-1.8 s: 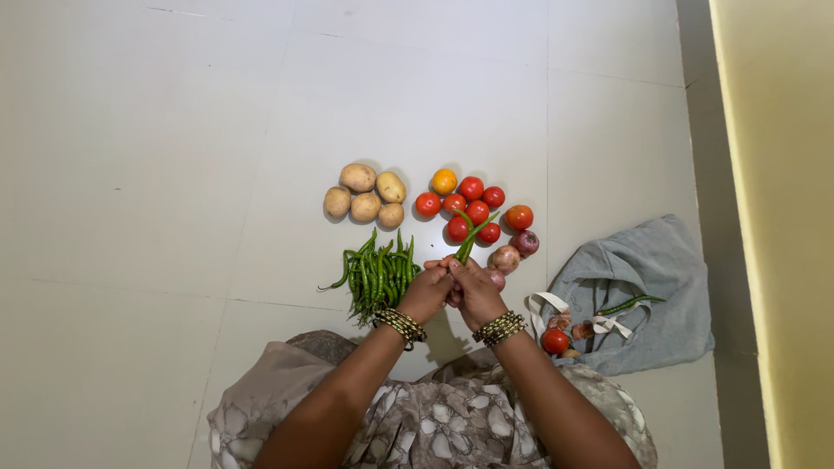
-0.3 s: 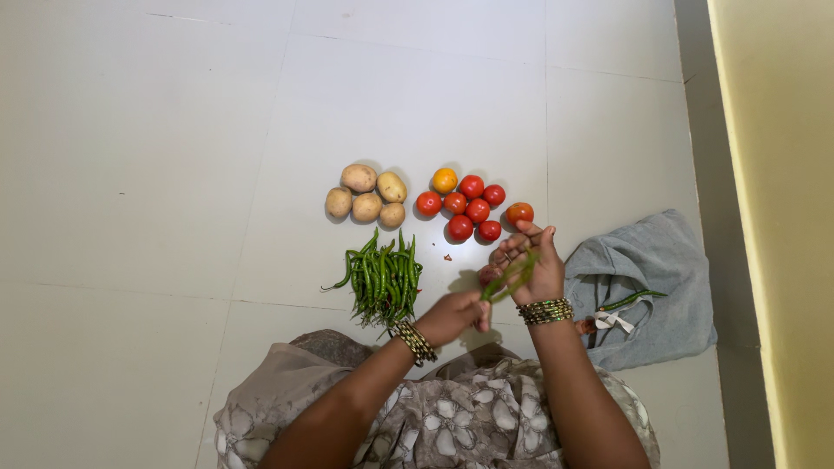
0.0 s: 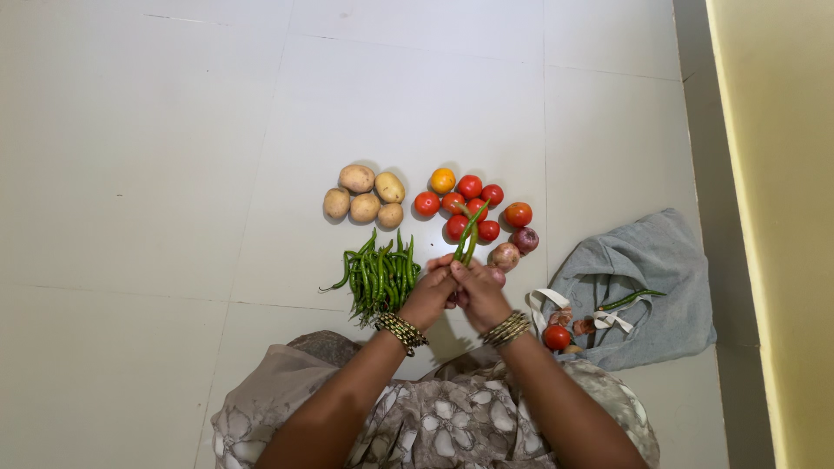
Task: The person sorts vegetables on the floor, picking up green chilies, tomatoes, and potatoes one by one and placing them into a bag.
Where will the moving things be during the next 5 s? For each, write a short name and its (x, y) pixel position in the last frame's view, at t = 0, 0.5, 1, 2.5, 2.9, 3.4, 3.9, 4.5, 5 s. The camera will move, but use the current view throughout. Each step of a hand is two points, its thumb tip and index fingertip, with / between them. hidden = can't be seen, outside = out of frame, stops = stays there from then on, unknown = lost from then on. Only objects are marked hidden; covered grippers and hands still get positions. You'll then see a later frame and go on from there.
small bunch of green chilies: (467, 240) (488, 283) (472, 251) (475, 267) (498, 277) (475, 250) (498, 283) (467, 247) (494, 283)
left hand: (456, 275)/(459, 288) (476, 299)/(470, 315) (461, 280)/(465, 296) (467, 293)/(466, 314) (476, 305)/(472, 322) (462, 286)/(462, 306) (476, 311)/(468, 324) (455, 280)/(460, 295) (473, 308)/(461, 311)
right hand: (456, 262)/(435, 265) (511, 235)/(499, 251) (521, 230)/(490, 229) (492, 251)/(473, 258) (533, 223)/(503, 225) (470, 254)/(460, 265) (551, 222)/(522, 224) (459, 254)/(449, 265) (527, 221)/(512, 229)

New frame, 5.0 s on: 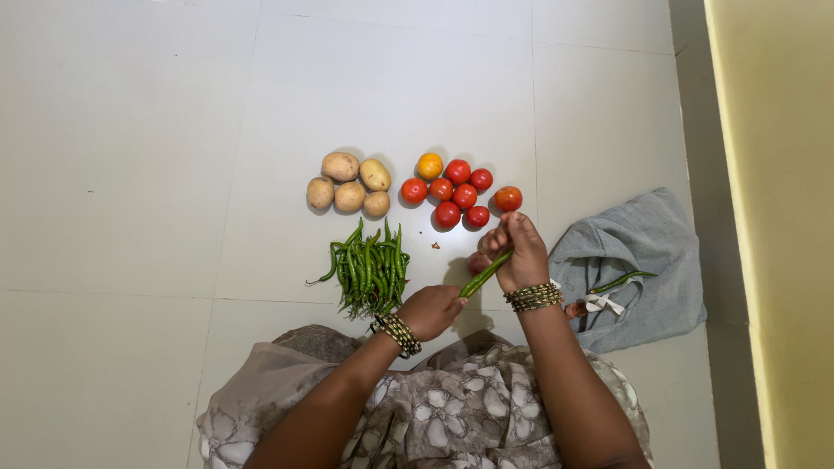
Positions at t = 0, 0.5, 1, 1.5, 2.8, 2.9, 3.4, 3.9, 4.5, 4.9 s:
small bunch of green chilies: (486, 274) (448, 229) (483, 264) (460, 235) (454, 228) (459, 232) (465, 251) (403, 246) hidden hidden
left hand: (465, 299)/(454, 302) (443, 264)/(447, 279) (465, 294)/(456, 309) (448, 269)/(453, 285) (444, 267)/(453, 278) (444, 270)/(450, 283) (458, 280)/(457, 296) (386, 255)/(378, 263) (387, 264)/(379, 269) (380, 264)/(373, 267)
right hand: (518, 210)/(503, 218) (449, 247)/(430, 248) (491, 225)/(477, 236) (517, 215)/(474, 217) (438, 255)/(427, 262) (442, 247)/(427, 261) (472, 238)/(469, 236) (421, 237)/(426, 234) (559, 256)/(562, 257) (565, 307)/(562, 293)

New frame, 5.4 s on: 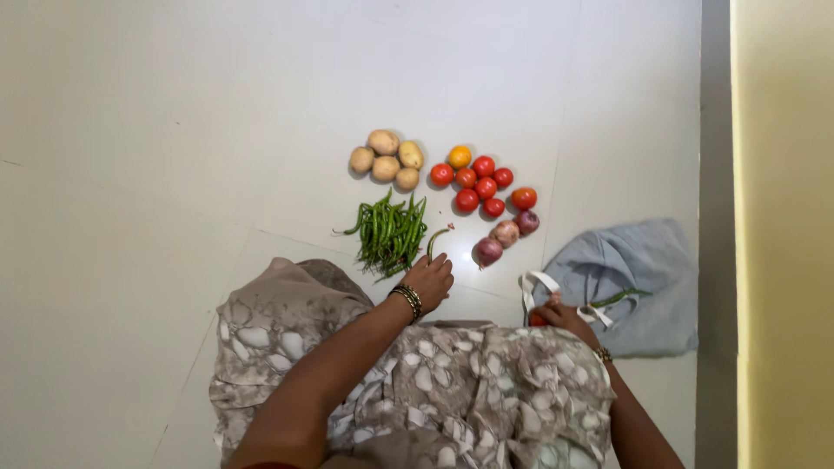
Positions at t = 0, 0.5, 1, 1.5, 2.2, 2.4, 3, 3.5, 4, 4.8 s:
red tomato: (538, 318) (651, 302) (483, 191) (482, 174) (495, 187) (488, 187) (496, 191) (487, 173) (491, 178) (493, 190)
curved dark green chili: (431, 242) (423, 231) (425, 223) stops
left hand: (445, 295)/(442, 281) (443, 277)/(428, 253) (490, 197)/(488, 188) (486, 194)/(482, 195) (496, 208)/(489, 197) (485, 198)/(484, 200) (504, 224)/(495, 202) (484, 202)/(481, 196) (494, 214)/(491, 190) (493, 228)/(499, 198)
right hand: (540, 327)/(541, 308) (660, 294)/(662, 282) (498, 199)/(493, 181) (487, 212)/(487, 192) (508, 214)/(494, 203) (483, 221)/(484, 198) (517, 212)/(495, 221) (483, 217)/(492, 190) (505, 216)/(486, 216) (519, 214)/(487, 211)

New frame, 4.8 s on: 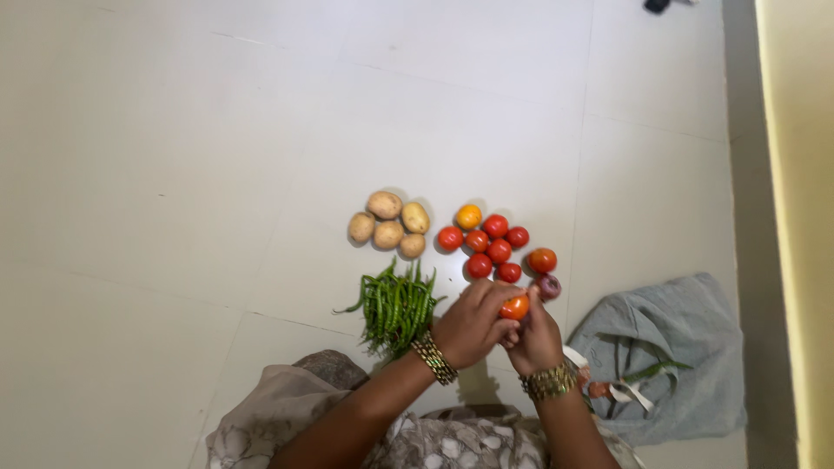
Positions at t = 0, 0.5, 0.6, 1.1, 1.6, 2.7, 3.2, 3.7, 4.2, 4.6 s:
red tomato: (513, 306) (506, 295) (499, 296) (512, 301) (496, 298) (495, 306) (505, 303) (499, 308) (497, 303) (515, 314)
left hand: (513, 324)/(517, 289) (501, 303)/(503, 273) (496, 294)/(501, 276) (504, 319)/(517, 288) (493, 294)/(487, 278) (489, 289)/(483, 282) (510, 315)/(499, 283) (495, 302)/(491, 294) (497, 304)/(493, 288) (521, 332)/(515, 298)
right hand: (538, 290)/(502, 285) (514, 304)/(509, 274) (505, 312)/(510, 275) (539, 293)/(502, 285) (504, 307)/(503, 278) (485, 321)/(496, 284) (522, 298)/(503, 281) (507, 314)/(501, 288) (506, 311)/(497, 287) (532, 294)/(512, 305)

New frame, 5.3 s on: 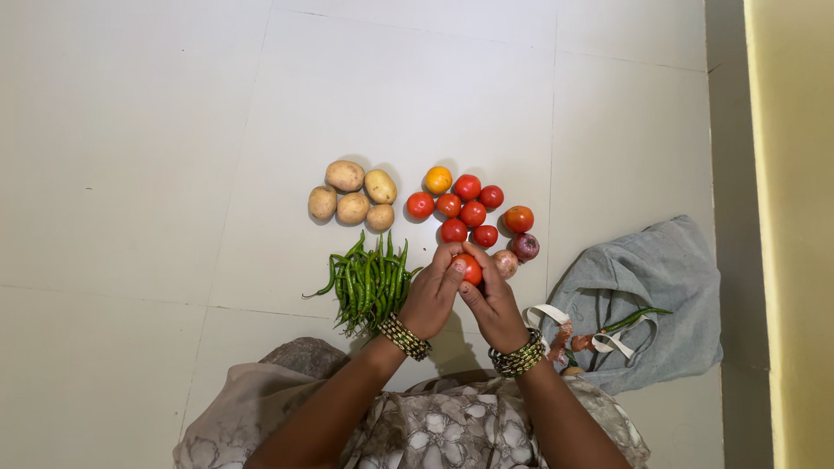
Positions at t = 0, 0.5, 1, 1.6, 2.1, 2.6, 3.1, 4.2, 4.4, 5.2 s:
red tomato: (465, 270) (484, 278) (454, 279) (471, 269) (463, 272) (486, 278) (461, 274) (471, 273) (481, 284) (562, 417)
left hand: (460, 263)/(464, 252) (493, 295)/(480, 260) (442, 250)/(455, 259) (469, 265)/(463, 251) (452, 262)/(457, 254) (490, 300)/(490, 261) (444, 249)/(457, 251) (458, 264)/(466, 254) (484, 301)/(477, 270) (551, 405)/(549, 379)
right hand: (459, 284)/(467, 246) (503, 258)/(479, 269) (443, 298)/(451, 256) (482, 264)/(467, 250) (454, 288)/(459, 247) (513, 251)/(485, 261) (450, 296)/(458, 249) (469, 287)/(473, 250) (497, 273)/(479, 255) (554, 440)/(569, 375)

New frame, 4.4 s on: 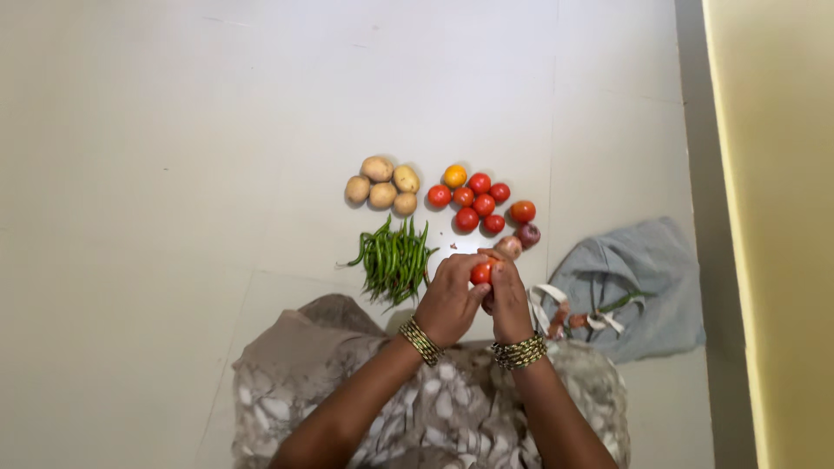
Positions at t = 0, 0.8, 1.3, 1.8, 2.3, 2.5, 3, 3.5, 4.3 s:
red tomato: (483, 272) (549, 376) (511, 408) (448, 420) (512, 312) (499, 280) (490, 275) (476, 247) (488, 262)
left hand: (486, 284)/(481, 258) (540, 360)/(539, 344) (522, 446)/(510, 400) (434, 423)/(446, 384) (517, 347)/(516, 295) (498, 290)/(496, 246) (490, 297)/(499, 263) (468, 246)/(474, 222) (488, 268)/(485, 240)
right hand: (498, 264)/(483, 249) (541, 393)/(557, 342) (545, 396)/(511, 361) (448, 441)/(460, 390) (540, 310)/(513, 277) (510, 298)/(520, 251) (521, 250)/(492, 256) (478, 265)/(490, 231) (496, 274)/(497, 243)

